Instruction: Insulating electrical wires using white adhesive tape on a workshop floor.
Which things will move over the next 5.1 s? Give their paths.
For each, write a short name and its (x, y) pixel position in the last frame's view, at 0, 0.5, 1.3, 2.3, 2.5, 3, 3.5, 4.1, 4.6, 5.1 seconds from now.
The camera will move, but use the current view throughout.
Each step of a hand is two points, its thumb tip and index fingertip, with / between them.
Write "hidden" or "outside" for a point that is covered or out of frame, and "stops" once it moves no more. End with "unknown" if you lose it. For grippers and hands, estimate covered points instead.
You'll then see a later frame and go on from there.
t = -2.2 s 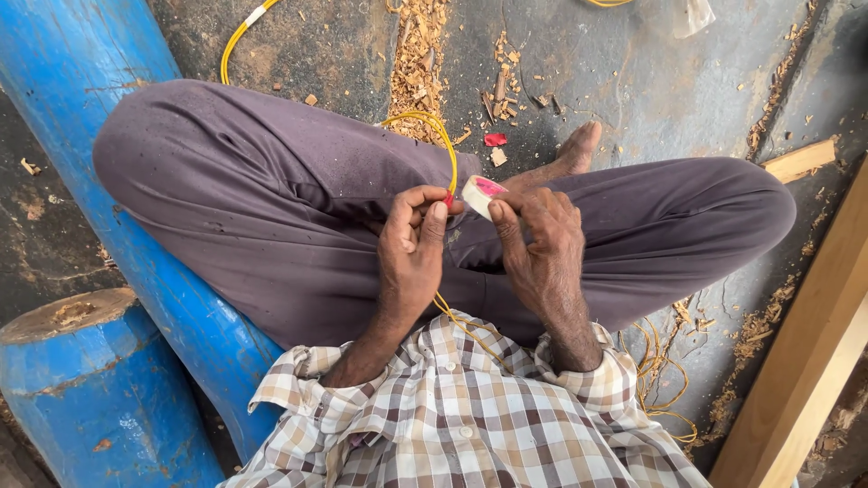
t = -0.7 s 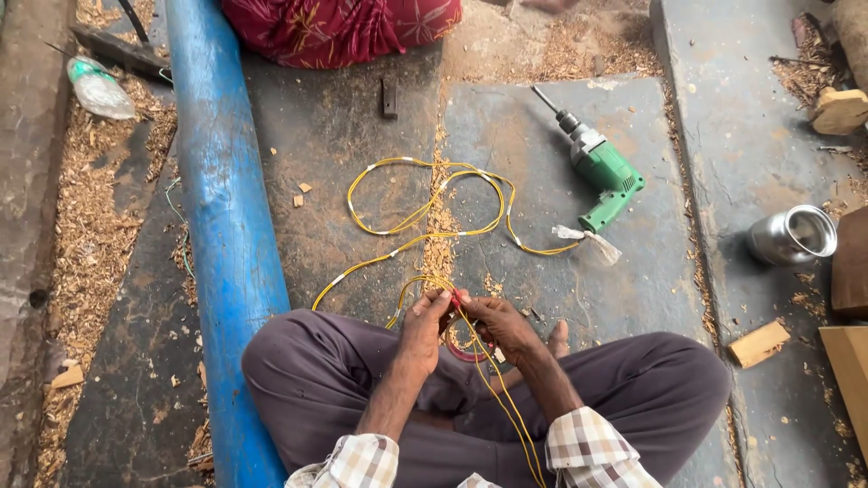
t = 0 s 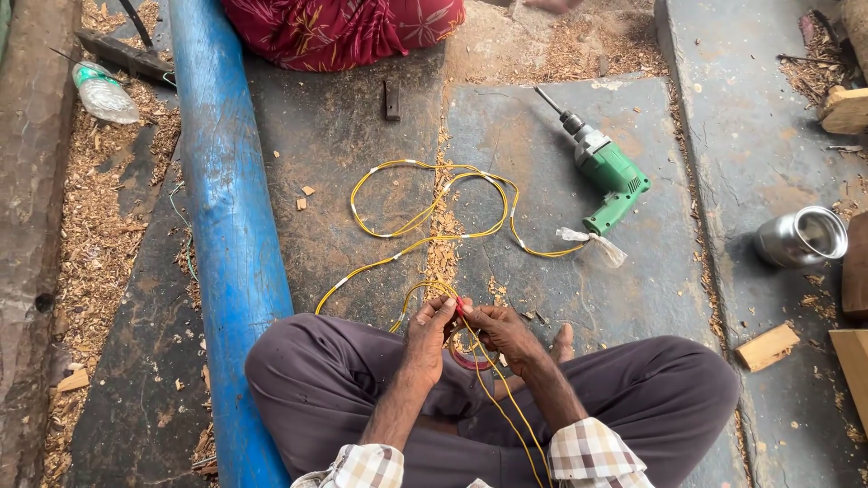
white adhesive tape roll: (472, 350) (473, 354) hidden (476, 352) (476, 352) (473, 352) (485, 370) (490, 375) (469, 378) (457, 369)
yellow electrical wire with red splice: (458, 306) (463, 308) (451, 341) (454, 359) (454, 360) (455, 364) (460, 374) (456, 381) (458, 388) (453, 394)
left hand: (451, 302)/(456, 301) (453, 303)/(461, 305) (450, 340)/(467, 345) (453, 363)/(453, 358) (455, 366)/(455, 355) (459, 371)/(454, 363) (463, 376)/(448, 366) (465, 375)/(458, 374) (455, 378)/(457, 382) (462, 379)/(456, 376)
right hand: (471, 309)/(464, 327) (470, 313)/(460, 334) (495, 346)/(492, 340) (487, 369)/(484, 352) (480, 375)/(479, 354) (468, 372)/(467, 348) (481, 365)/(482, 362) (471, 370)/(474, 366) (478, 380)/(473, 374) (475, 360)/(476, 351)

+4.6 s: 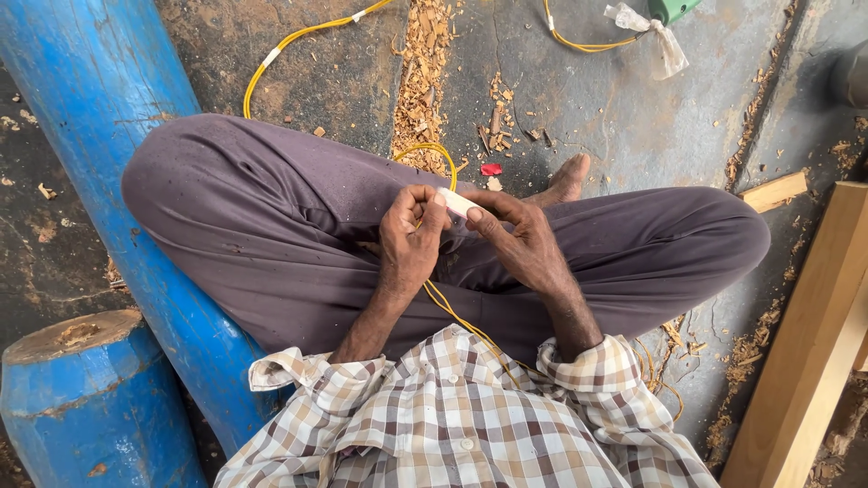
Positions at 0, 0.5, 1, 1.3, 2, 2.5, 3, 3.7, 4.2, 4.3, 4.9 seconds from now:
white adhesive tape roll: (461, 205) (450, 195) (485, 226) (467, 211) (454, 171) (499, 217) (490, 201) (444, 186) (478, 190) (503, 199) (485, 205)
yellow electrical wire with red splice: (442, 211) (440, 225) (447, 235) (450, 234) (433, 210) (453, 210) (460, 220) (450, 222) (456, 206) (460, 206) (463, 218)
left hand: (443, 200)/(441, 201) (455, 209)/(446, 203) (470, 217)/(457, 207) (468, 214)/(459, 205) (441, 191)/(432, 190) (441, 199)/(456, 193) (442, 209)/(466, 213) (471, 213)/(461, 208) (442, 196)/(450, 192) (441, 196)/(458, 196) (456, 209)/(462, 202)
right hand: (475, 213)/(466, 197) (479, 190)/(478, 173) (422, 204)/(460, 175) (443, 189)/(453, 176) (472, 197)/(484, 183) (508, 220)/(505, 219) (469, 207)/(464, 202) (430, 208)/(444, 183) (546, 160)/(502, 208) (557, 169)/(523, 215) (484, 221)/(480, 193)

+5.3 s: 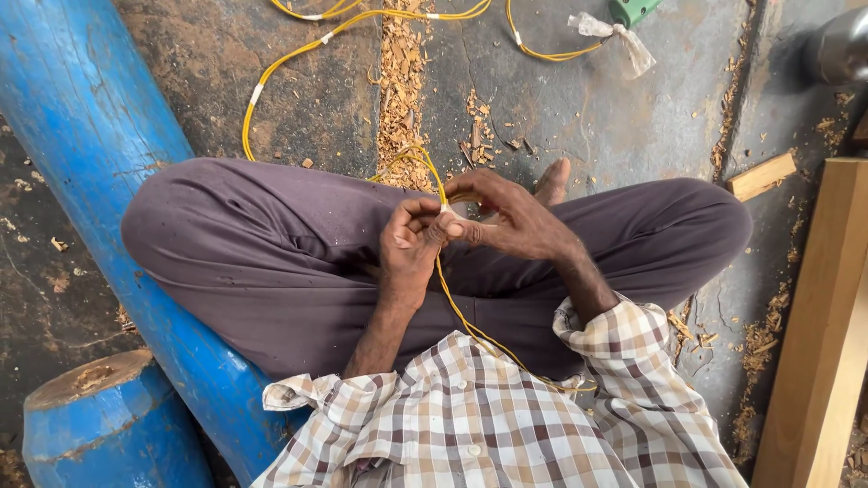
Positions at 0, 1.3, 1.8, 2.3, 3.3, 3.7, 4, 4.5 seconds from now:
white adhesive tape roll: (469, 209) (474, 222) (468, 217) (478, 231) hidden hidden hidden (482, 277)
yellow electrical wire with red splice: (445, 222) (444, 223) (441, 223) (448, 234) (455, 228) (461, 247) (462, 241) (460, 217)
left hand: (445, 219)/(439, 209) (449, 216)/(440, 211) (447, 222)/(440, 219) (452, 235)/(443, 236) (440, 211)/(459, 206) (444, 226)/(459, 227) (454, 227)/(455, 234) (441, 198)/(452, 215)
right hand: (457, 234)/(449, 186) (457, 229)/(450, 204) (452, 232)/(453, 210) (464, 242)/(457, 225) (469, 245)/(460, 256) (467, 286)/(463, 293) (462, 275)/(469, 264) (475, 242)/(468, 270)

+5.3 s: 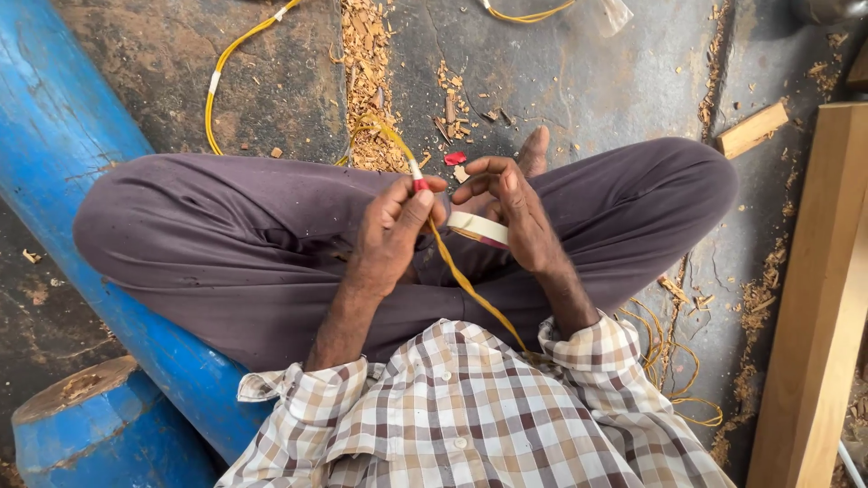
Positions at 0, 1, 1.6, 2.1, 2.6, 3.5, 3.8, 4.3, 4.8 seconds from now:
white adhesive tape roll: (479, 229) (472, 226) (473, 218) (468, 249) (478, 242) (430, 218) (423, 211) (415, 205) (463, 226)
yellow electrical wire with red splice: (422, 187) (429, 205) (431, 205) (434, 188) (450, 184) (465, 187) (451, 184) (453, 167) (454, 161)
left hand: (424, 193)/(442, 188) (444, 205)/(440, 212) (447, 207)/(444, 213) (435, 196)/(447, 181) (437, 225)/(445, 193) (445, 239)/(446, 222) (437, 239)/(413, 236) (451, 230)/(441, 226) (431, 223)/(425, 209)
right hand: (516, 171)/(471, 166) (470, 227)/(447, 194) (456, 217)/(455, 200) (453, 244)/(451, 238) (451, 237)/(455, 231) (454, 235)/(455, 221) (447, 228)/(439, 224) (434, 204)/(449, 175) (488, 233)/(487, 229)

